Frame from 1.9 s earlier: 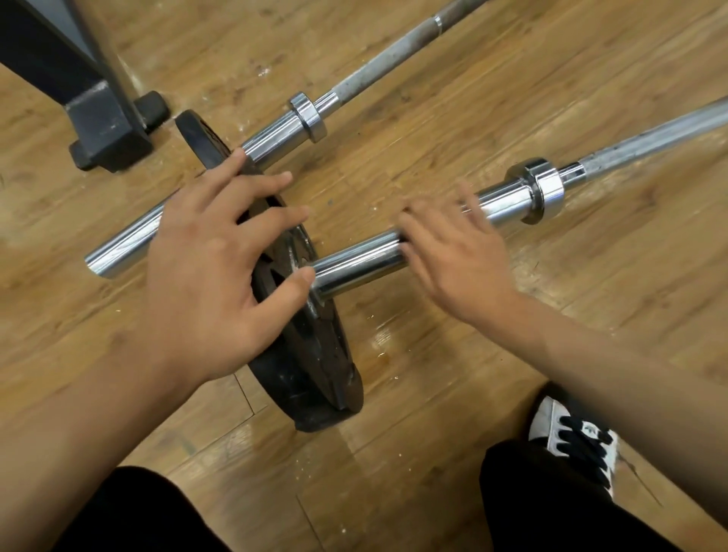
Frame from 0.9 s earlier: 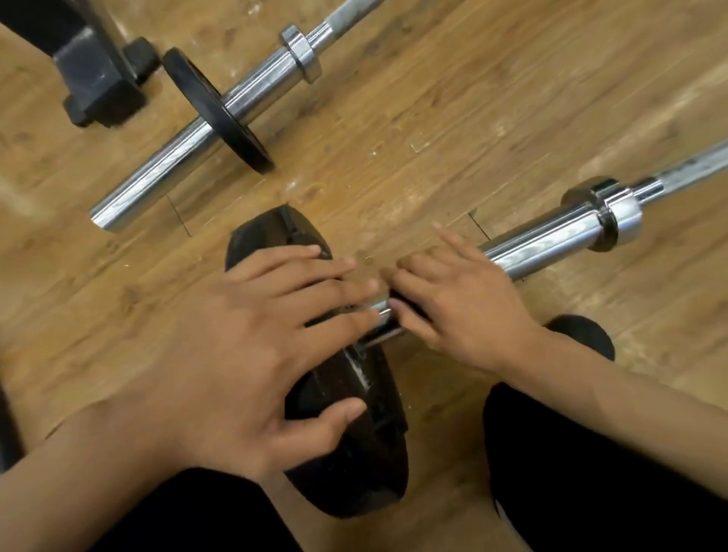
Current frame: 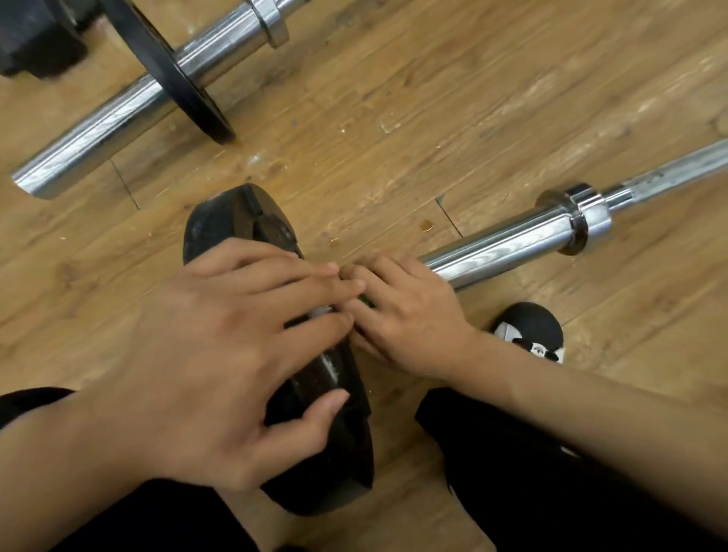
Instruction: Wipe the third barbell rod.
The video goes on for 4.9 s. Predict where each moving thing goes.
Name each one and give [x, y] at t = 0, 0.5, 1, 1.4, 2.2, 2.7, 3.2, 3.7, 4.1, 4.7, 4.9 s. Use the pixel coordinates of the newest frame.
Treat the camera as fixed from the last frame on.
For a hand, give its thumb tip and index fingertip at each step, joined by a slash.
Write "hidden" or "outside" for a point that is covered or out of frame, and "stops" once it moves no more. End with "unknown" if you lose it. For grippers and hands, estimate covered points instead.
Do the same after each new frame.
barbell with large black plate: [466, 262] [414, 224] [384, 162] [328, 150] [381, 94] [343, 113] [383, 106] [369, 120] [429, 115] [438, 104] [440, 103]
black and green cloth: [370, 296] [333, 248] [316, 182] [414, 134] [323, 151] [453, 104] [448, 103] [438, 104] [501, 72] [503, 66] [500, 66]
left hand: [342, 392]/[346, 328] [310, 346]/[299, 293] [284, 215]/[254, 142] [271, 162]/[236, 102] [251, 129]/[239, 97] [250, 119]/[237, 106] [244, 95]/outside [287, 114]/[243, 53] [424, 74]/[377, 45] [428, 74]/[375, 52] [427, 72]/[374, 52]
right hand: [340, 303]/[344, 281] [326, 282]/[294, 238] [309, 222]/[285, 170] [392, 139]/[406, 90] [318, 165]/[305, 125] [418, 125]/[446, 75] [425, 116]/[441, 83] [415, 100]/[436, 83] [492, 56]/[479, 39] [493, 57]/[496, 2] [488, 56]/[489, 10]

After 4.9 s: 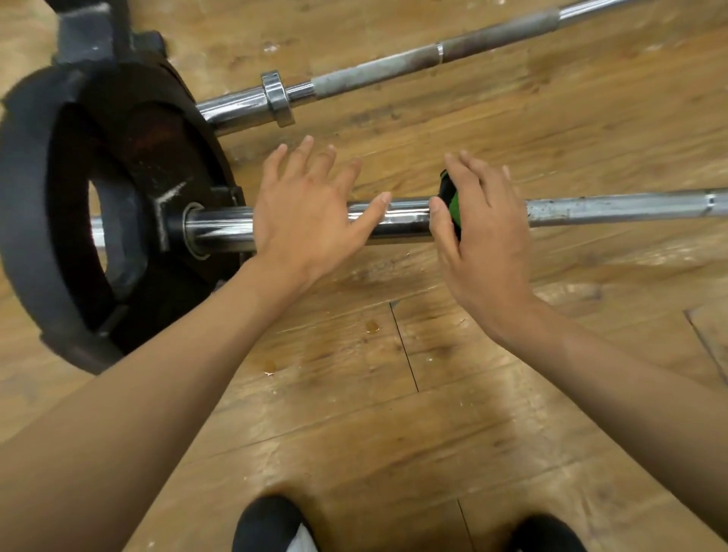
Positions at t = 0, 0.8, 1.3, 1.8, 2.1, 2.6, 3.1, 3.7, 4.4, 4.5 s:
barbell with large black plate: [398, 220] [396, 247] [408, 303] [409, 360] [428, 386] [433, 422] [425, 360] [419, 270] [409, 228] [415, 234]
black and green cloth: [454, 206] [456, 207] [460, 265] [476, 345] [482, 357] [479, 389] [472, 324] [469, 269] [451, 192] [456, 216]
left hand: [383, 191]/[350, 158] [388, 227]/[356, 204] [385, 281]/[341, 271] [382, 344]/[339, 301] [390, 352]/[345, 323] [394, 387]/[363, 352] [392, 331]/[357, 315] [391, 261]/[368, 230] [394, 212]/[368, 206] [392, 220]/[368, 216]
right hand: [439, 195]/[453, 155] [439, 187]/[437, 173] [445, 250]/[443, 239] [461, 350]/[463, 312] [462, 340]/[460, 314] [466, 385]/[466, 358] [460, 318]/[461, 299] [454, 284]/[468, 237] [442, 174]/[440, 175] [446, 229]/[446, 195]

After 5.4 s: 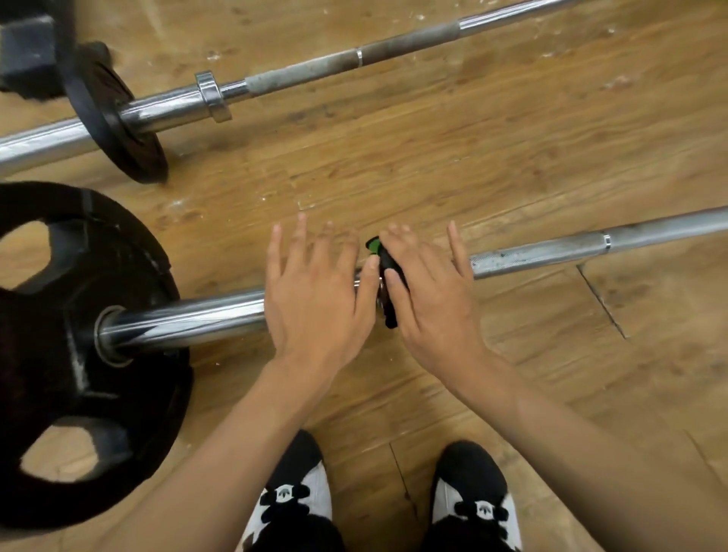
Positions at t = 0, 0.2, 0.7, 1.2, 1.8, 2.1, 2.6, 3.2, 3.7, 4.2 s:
barbell with large black plate: [362, 287] [391, 292] [388, 277] [384, 260] [383, 260] [387, 275] [399, 329] [404, 342] [400, 326] [400, 330]
black and green cloth: [390, 279] [450, 275] [447, 271] [505, 241] [490, 232] [515, 260] [495, 308] [429, 341] [457, 315] [428, 322]
left hand: [369, 249]/[346, 230] [380, 267]/[350, 238] [379, 257]/[346, 223] [379, 243]/[345, 209] [380, 243]/[342, 219] [385, 265]/[349, 220] [397, 326]/[358, 267] [395, 325]/[356, 277] [391, 307]/[351, 259] [392, 320]/[356, 271]
right hand: [398, 259]/[390, 229] [449, 279]/[441, 258] [445, 259]/[443, 236] [510, 217]/[504, 218] [496, 218]/[492, 225] [515, 242]/[508, 231] [493, 288]/[490, 262] [433, 331]/[426, 294] [462, 298]/[462, 275] [442, 301]/[436, 283]

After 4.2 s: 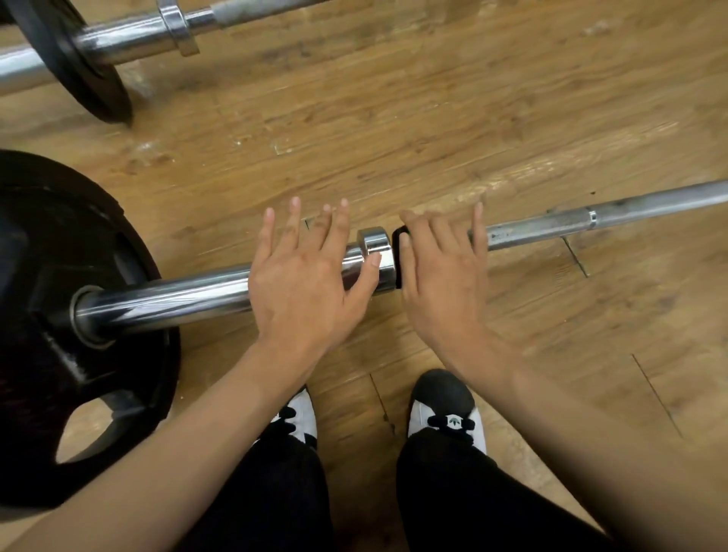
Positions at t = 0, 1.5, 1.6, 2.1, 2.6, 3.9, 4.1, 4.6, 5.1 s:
barbell with large black plate: [377, 258] [436, 299] [437, 305] [424, 333] [431, 307] [353, 157] [351, 140] [345, 123] [345, 126]
black and green cloth: [404, 253] [571, 254] [497, 284] [503, 301] [532, 269] [409, 159] [517, 121] [441, 118] [405, 110]
left hand: [369, 246]/[333, 204] [434, 281]/[400, 253] [434, 289]/[400, 256] [439, 320]/[390, 272] [424, 287]/[384, 258] [358, 138]/[332, 82] [349, 125]/[320, 89] [343, 100]/[317, 70] [346, 102]/[318, 71]
right hand: [416, 230]/[412, 216] [571, 243]/[558, 244] [494, 263]/[484, 259] [505, 293]/[494, 274] [541, 259]/[525, 244] [413, 140]/[409, 129] [528, 99]/[523, 106] [441, 99]/[441, 84] [406, 97]/[407, 97]

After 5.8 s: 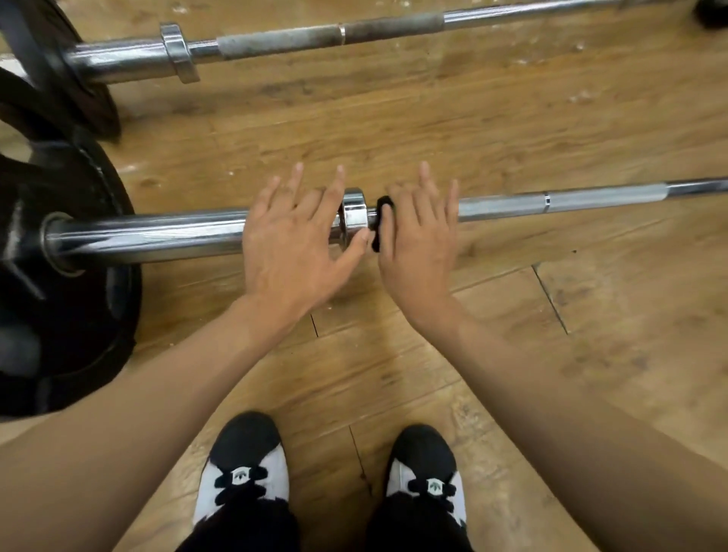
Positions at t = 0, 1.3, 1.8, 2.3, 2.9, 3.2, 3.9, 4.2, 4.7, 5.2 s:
barbell with large black plate: [354, 217] [407, 408] [402, 383] [388, 311] [372, 234] [373, 211] [353, 163] [364, 159] [359, 172] [367, 214]
black and green cloth: [386, 221] [579, 360] [562, 351] [491, 293] [525, 230] [410, 209] [377, 165] [523, 155] [493, 171] [425, 205]
left hand: [359, 220]/[328, 165] [415, 422]/[396, 348] [409, 388]/[375, 327] [389, 310]/[370, 260] [383, 226]/[354, 201] [384, 200]/[361, 175] [364, 143]/[335, 139] [373, 137]/[343, 138] [370, 155]/[343, 143] [375, 211]/[352, 176]
right hand: [395, 199]/[393, 189] [588, 349]/[579, 328] [575, 340]/[561, 314] [486, 292]/[484, 265] [532, 220]/[531, 202] [409, 205]/[411, 183] [378, 174]/[378, 134] [538, 149]/[559, 124] [494, 179]/[501, 147] [431, 210]/[429, 177]

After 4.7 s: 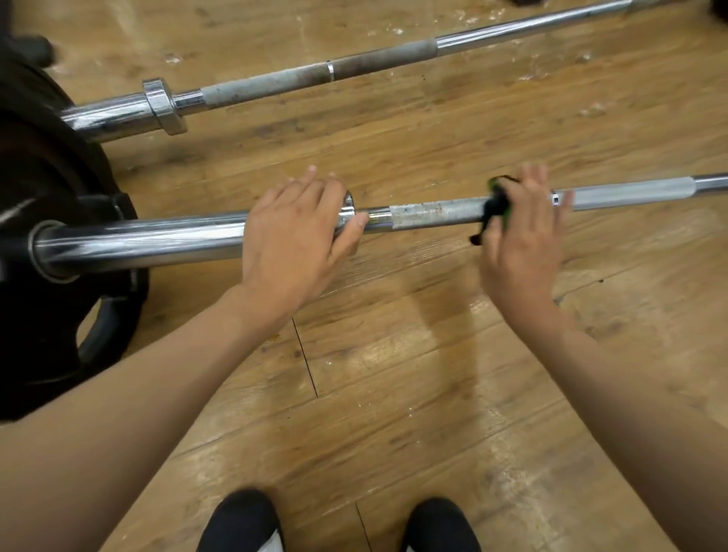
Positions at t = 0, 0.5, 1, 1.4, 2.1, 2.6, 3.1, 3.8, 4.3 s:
barbell with large black plate: [347, 221] [356, 270] [369, 317] [378, 321] [360, 277] [362, 265] [357, 237] [388, 211] [385, 200]
black and green cloth: [498, 207] [422, 253] [395, 305] [526, 279] [451, 255] [554, 240] [462, 228] [461, 211] [461, 205]
left hand: [356, 205]/[329, 190] [363, 270]/[338, 228] [378, 331]/[351, 266] [391, 339]/[366, 267] [377, 281]/[345, 223] [380, 271]/[349, 215] [368, 226]/[344, 205] [390, 192]/[365, 192] [396, 183]/[367, 195]
right hand: [500, 216]/[505, 181] [429, 258]/[424, 222] [402, 312]/[401, 271] [538, 273]/[539, 251] [458, 253]/[454, 232] [569, 228]/[566, 208] [467, 218]/[467, 191] [463, 201]/[465, 181] [457, 192]/[460, 175]

